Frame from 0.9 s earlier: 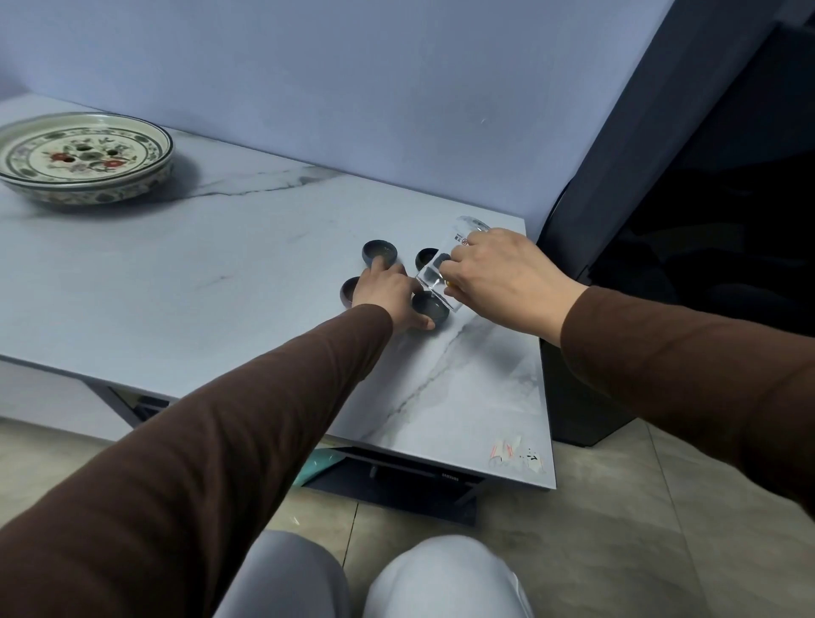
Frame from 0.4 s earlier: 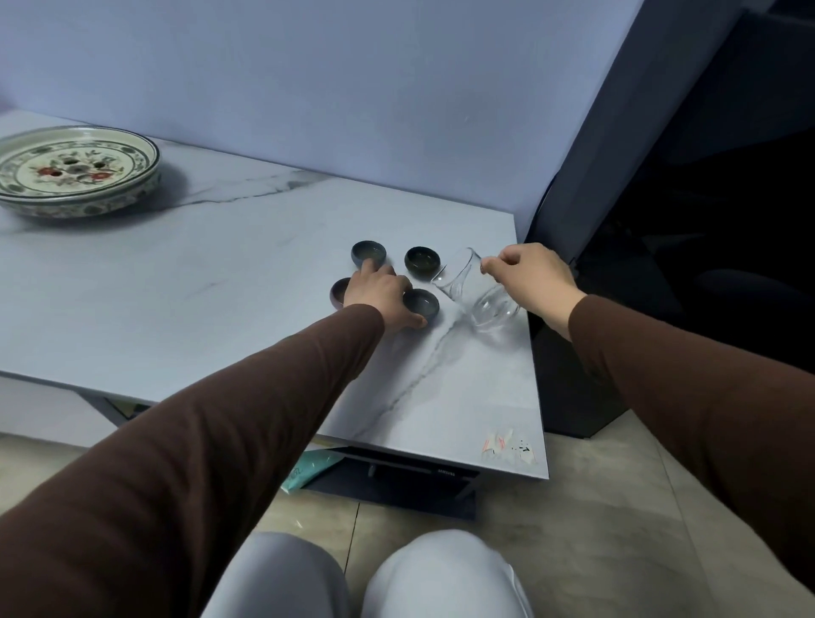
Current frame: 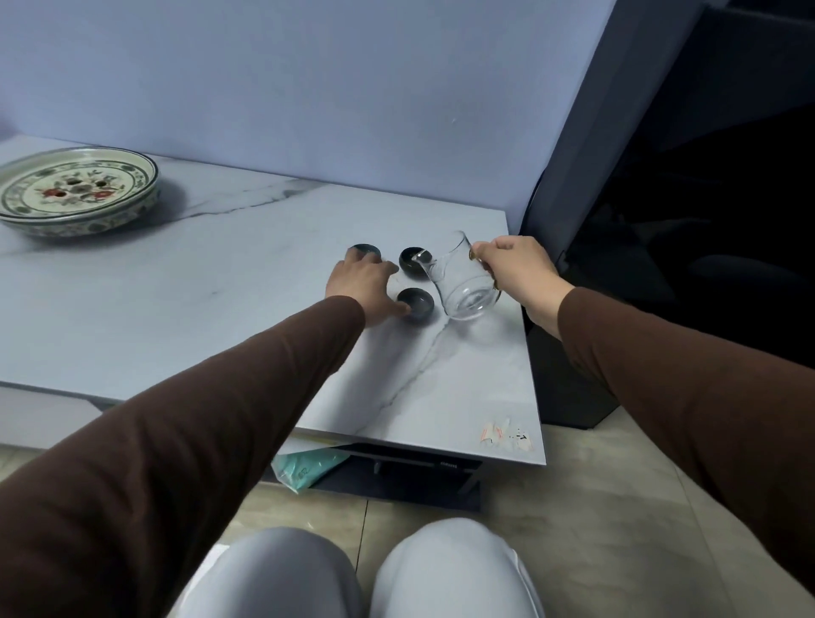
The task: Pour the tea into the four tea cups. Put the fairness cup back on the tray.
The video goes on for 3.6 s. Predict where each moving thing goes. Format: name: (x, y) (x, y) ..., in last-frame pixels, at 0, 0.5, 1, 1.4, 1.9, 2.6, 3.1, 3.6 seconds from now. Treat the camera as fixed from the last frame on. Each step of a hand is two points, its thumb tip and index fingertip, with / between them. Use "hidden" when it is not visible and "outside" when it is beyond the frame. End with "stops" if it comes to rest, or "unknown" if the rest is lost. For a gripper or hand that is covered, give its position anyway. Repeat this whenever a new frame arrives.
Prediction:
clear glass fairness cup with yellow handle: (460, 279) (379, 255) (343, 219) (263, 133) outside outside (24, 128) (56, 153)
left hand: (409, 306)/(395, 268) (327, 272)/(324, 262) (304, 260)/(304, 255) (214, 191)/(215, 193) outside outside outside outside/(8, 162)
right hand: (474, 244)/(488, 270) (413, 230)/(416, 254) (374, 203)/(377, 222) (313, 130)/(313, 138) (51, 66)/(19, 79) (1, 65)/outside (58, 132)/(32, 136) (84, 154)/(69, 169)

